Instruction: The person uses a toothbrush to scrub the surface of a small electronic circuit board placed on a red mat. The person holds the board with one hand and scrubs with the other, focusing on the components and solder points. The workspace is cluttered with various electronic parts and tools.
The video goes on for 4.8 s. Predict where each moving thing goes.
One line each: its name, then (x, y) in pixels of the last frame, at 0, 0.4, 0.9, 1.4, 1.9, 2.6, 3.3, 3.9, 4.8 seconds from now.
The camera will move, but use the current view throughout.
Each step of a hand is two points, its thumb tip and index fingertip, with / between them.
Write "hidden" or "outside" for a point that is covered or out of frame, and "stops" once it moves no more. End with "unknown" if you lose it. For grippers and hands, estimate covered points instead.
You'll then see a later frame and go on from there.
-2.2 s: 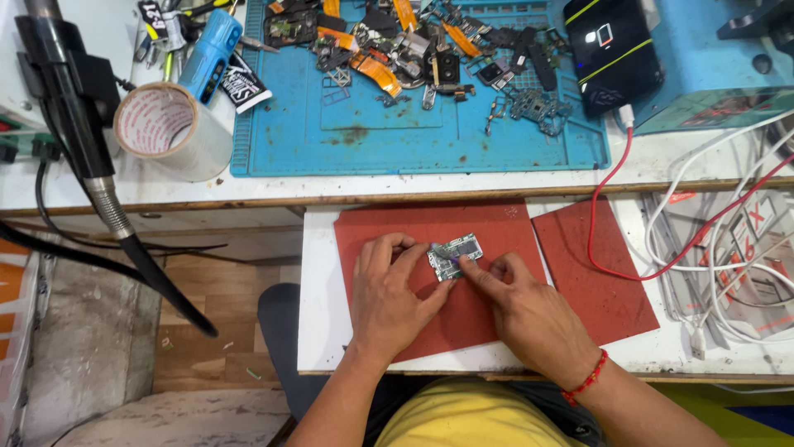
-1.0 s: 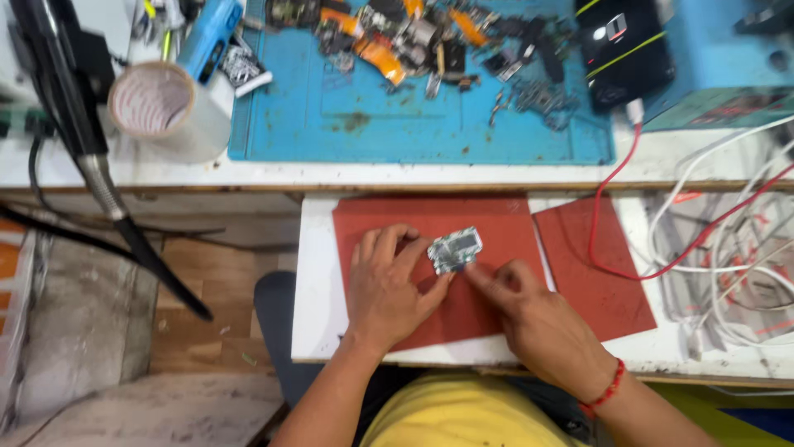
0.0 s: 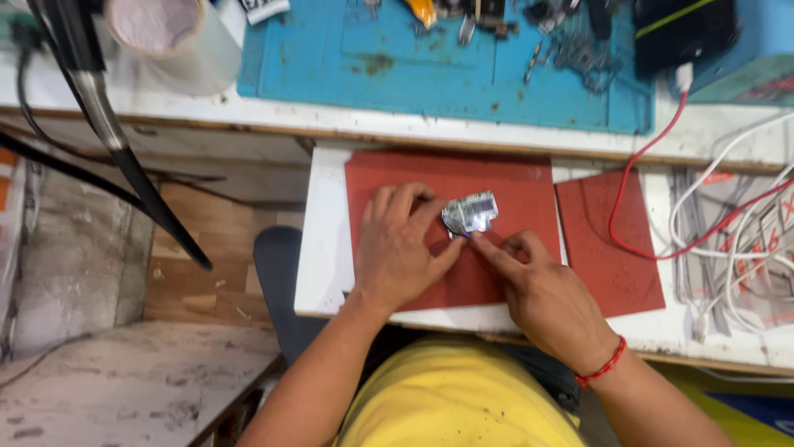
purple toothbrush: (474, 238) (479, 235) (475, 240) (499, 202) (489, 233) (471, 234) (495, 218) (486, 217) (471, 233)
left hand: (457, 243)/(442, 206) (461, 239)/(443, 198) (465, 249)/(441, 189) (467, 246)/(444, 206) (462, 236)/(441, 201) stops
right hand: (514, 282)/(479, 240) (531, 286)/(483, 232) (521, 280)/(480, 229) (529, 249)/(503, 198) (529, 278)/(490, 226) (511, 275)/(475, 232) (537, 271)/(500, 212) (522, 253)/(487, 206) (510, 278)/(473, 229)

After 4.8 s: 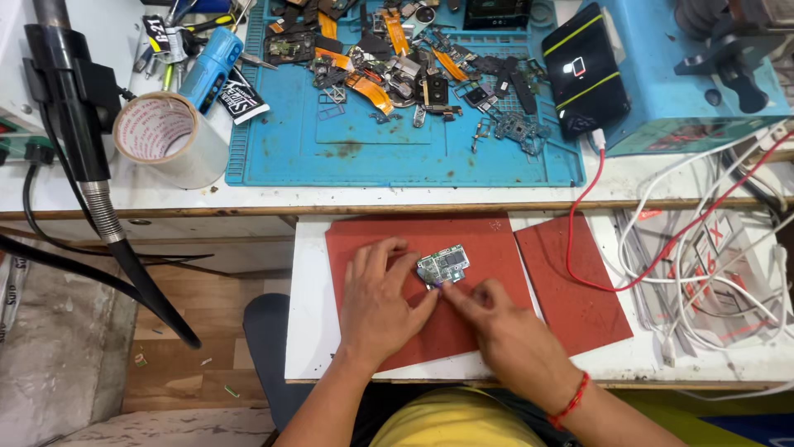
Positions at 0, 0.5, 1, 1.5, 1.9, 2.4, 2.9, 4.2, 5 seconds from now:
purple toothbrush: (444, 287) (451, 285) (454, 271) (450, 262) (456, 274) (470, 265) (465, 257) (444, 278) (452, 280)
right hand: (484, 326)/(446, 283) (490, 323)/(456, 282) (491, 306)/(457, 267) (485, 296)/(456, 259) (497, 310)/(460, 268) (505, 301)/(477, 259) (503, 298)/(468, 249) (479, 315)/(447, 276) (493, 316)/(454, 273)

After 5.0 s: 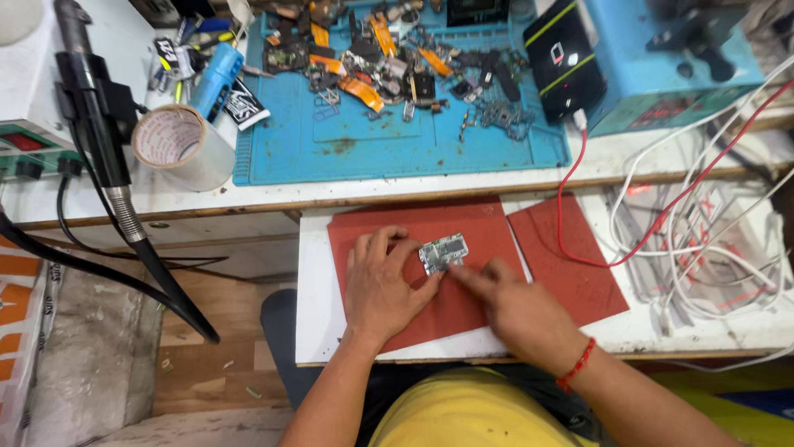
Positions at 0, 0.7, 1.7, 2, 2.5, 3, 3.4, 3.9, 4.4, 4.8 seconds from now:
purple toothbrush: (450, 269) (458, 279) (455, 263) (475, 247) (465, 248) (460, 255) (420, 288) (436, 296) (406, 277) (410, 277)
left hand: (436, 277)/(418, 249) (441, 284)/(412, 236) (437, 280)/(418, 251) (438, 280)/(419, 251) (435, 278)/(418, 250) (442, 283)/(415, 248) (422, 282)/(441, 293) (431, 313)/(439, 296) (391, 305)/(400, 270) (396, 300)/(406, 270)
right hand: (493, 302)/(452, 263) (485, 323)/(459, 268) (493, 294)/(458, 256) (502, 283)/(480, 240) (497, 287)/(469, 245) (501, 280)/(462, 245) (447, 316)/(446, 272) (471, 274)/(462, 266) (457, 276)/(448, 241) (467, 263)/(447, 237)

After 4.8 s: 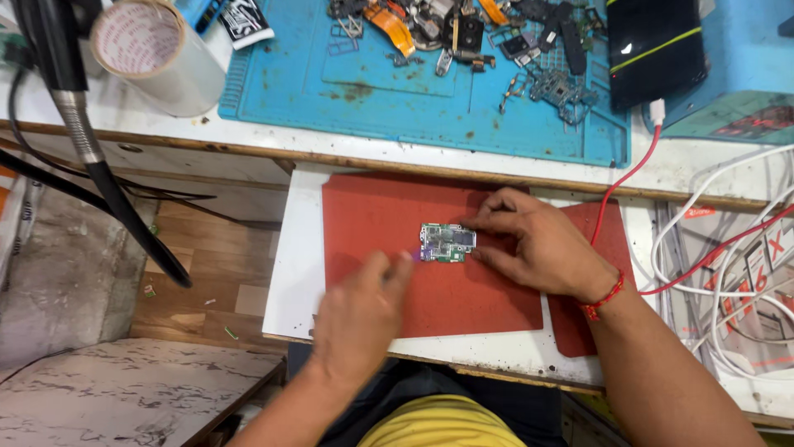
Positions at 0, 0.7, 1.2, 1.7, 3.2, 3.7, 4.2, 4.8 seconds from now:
purple toothbrush: (409, 260) (410, 258) (402, 255) (415, 249) (418, 245) (412, 247) (422, 257) (392, 245)
left hand: (388, 282)/(406, 251) (389, 288)/(404, 258) (388, 281)/(397, 252) (399, 275)/(412, 247) (399, 276)/(414, 243) (403, 271)/(410, 246) (403, 281)/(419, 247) (375, 282)/(387, 248)
right hand: (479, 256)/(461, 221) (478, 250)/(468, 218) (474, 250)/(463, 217) (475, 249)/(461, 216) (479, 239)/(467, 207) stops

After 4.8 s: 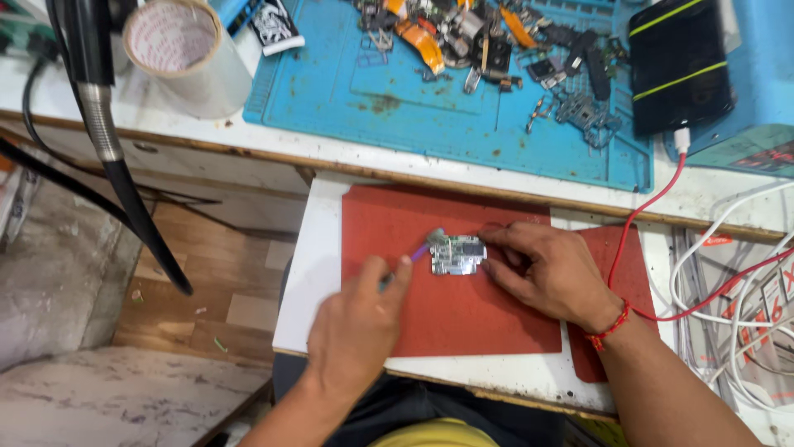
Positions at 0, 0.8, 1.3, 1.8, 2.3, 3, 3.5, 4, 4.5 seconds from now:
purple toothbrush: (408, 261) (433, 272) (415, 263) (407, 262) (420, 270) (411, 273) (534, 283) (463, 293) (478, 270)
left hand: (388, 297)/(403, 263) (409, 312)/(425, 274) (388, 300)/(407, 262) (384, 300)/(400, 262) (390, 310)/(411, 267) (411, 288)/(425, 271) (445, 282)/(424, 223) (440, 286)/(416, 231) (438, 288)/(412, 248)
right hand: (493, 264)/(482, 235) (485, 257)/(477, 227) (486, 260)/(480, 230) (487, 263)/(475, 231) (486, 262)/(475, 232) (484, 265)/(481, 237) (549, 328)/(544, 279) (493, 336)/(461, 287) (499, 313)/(483, 270)

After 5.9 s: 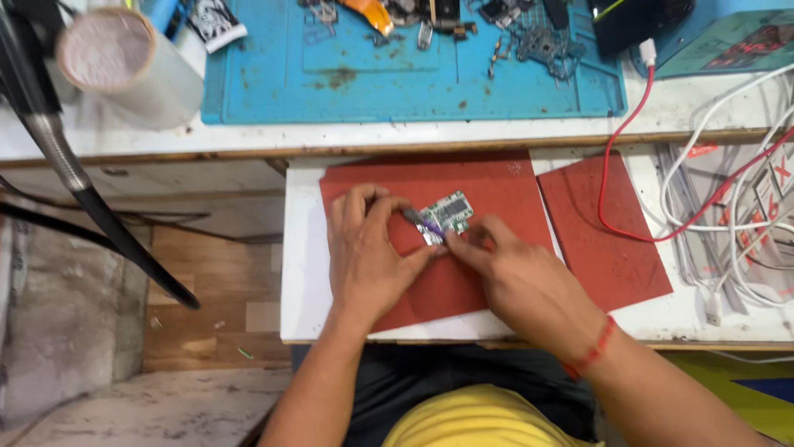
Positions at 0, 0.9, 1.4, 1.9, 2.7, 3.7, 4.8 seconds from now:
purple toothbrush: (445, 236) (476, 256) (474, 230) (487, 224) (457, 243) (494, 224) (470, 239)
right hand: (501, 269)/(454, 238) (504, 299)/(474, 251) (513, 259)/(479, 228) (515, 251)/(489, 217) (502, 276)/(460, 243) (520, 256)/(494, 222) (521, 270)/(469, 231)

